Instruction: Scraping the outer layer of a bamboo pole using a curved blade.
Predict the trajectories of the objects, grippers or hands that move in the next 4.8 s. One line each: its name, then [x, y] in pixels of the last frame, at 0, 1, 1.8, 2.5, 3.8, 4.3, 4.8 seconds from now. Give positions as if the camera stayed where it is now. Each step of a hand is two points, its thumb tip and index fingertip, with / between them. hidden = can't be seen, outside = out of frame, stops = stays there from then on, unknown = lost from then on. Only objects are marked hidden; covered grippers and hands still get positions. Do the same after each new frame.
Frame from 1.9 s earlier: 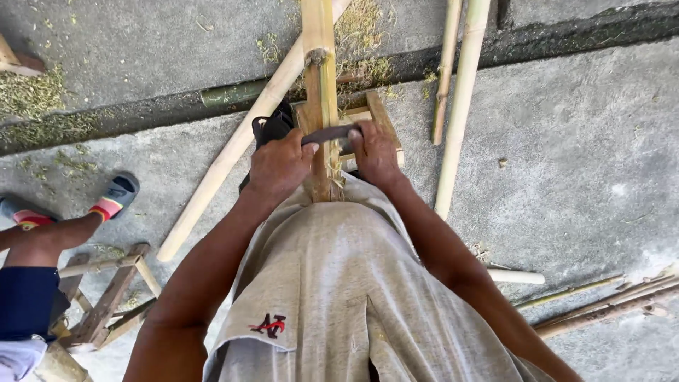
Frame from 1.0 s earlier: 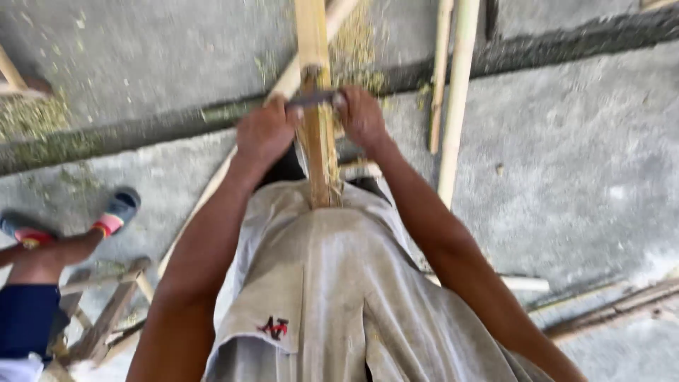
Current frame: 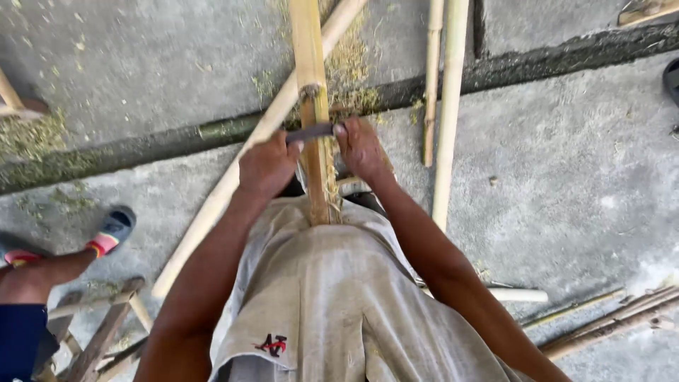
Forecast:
curved dark metal blade: [311, 132] [320, 173] [319, 176] [315, 118] [319, 175] [316, 131] [320, 175]
left hand: [300, 152]/[287, 150] [308, 185]/[292, 183] [302, 189]/[288, 187] [300, 130]/[286, 131] [303, 187]/[290, 188] [302, 143]/[288, 147] [303, 189]/[290, 185]
right hand: [338, 136]/[336, 134] [344, 169]/[345, 160] [343, 173]/[346, 168] [338, 113]/[344, 115] [342, 173]/[352, 172] [339, 128]/[346, 135] [345, 176]/[348, 174]

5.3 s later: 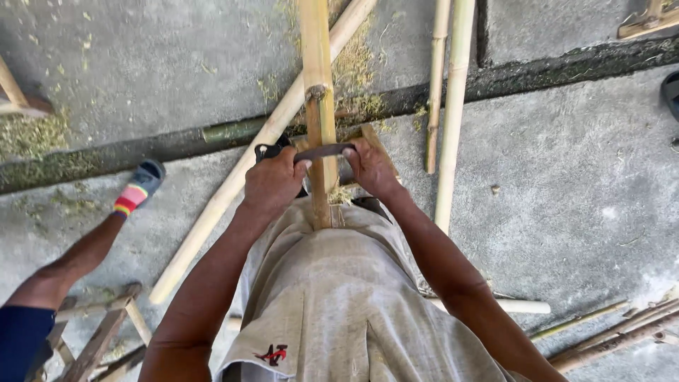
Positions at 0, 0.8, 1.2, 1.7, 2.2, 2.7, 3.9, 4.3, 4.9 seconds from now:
curved dark metal blade: [323, 151] [319, 142] [319, 140] [320, 136] [313, 126] [314, 121] [320, 138] [322, 140] [270, 85]
left hand: [308, 164]/[294, 163] [287, 148]/[282, 145] [301, 143]/[281, 152] [299, 142]/[286, 146] [291, 141]/[283, 130] [295, 136]/[284, 131] [296, 150]/[285, 158] [301, 151]/[288, 153] [269, 125]/[270, 132]
right hand: [348, 148]/[353, 155] [349, 119]/[343, 128] [351, 105]/[338, 115] [354, 118]/[351, 110] [350, 96]/[342, 103] [341, 97]/[334, 108] [343, 73]/[347, 80] [351, 93]/[343, 96] [344, 106]/[344, 96]

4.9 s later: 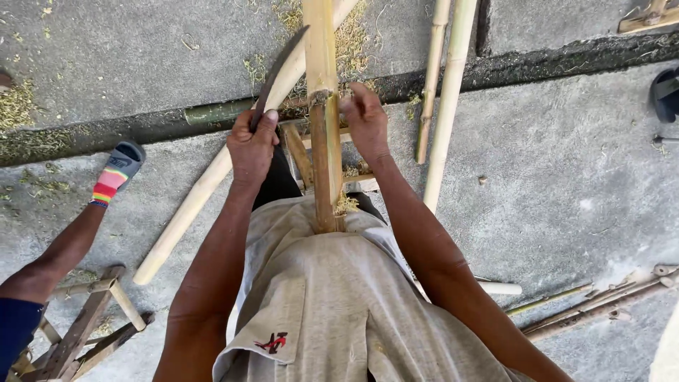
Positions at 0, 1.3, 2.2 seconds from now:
curved dark metal blade: [275, 71] [321, 104] [326, 176]
left hand: [272, 114]/[273, 121] [304, 116]/[293, 120] [308, 188]/[296, 189]
right hand: [351, 97]/[351, 86] [342, 101]/[343, 100] [345, 176]/[350, 166]

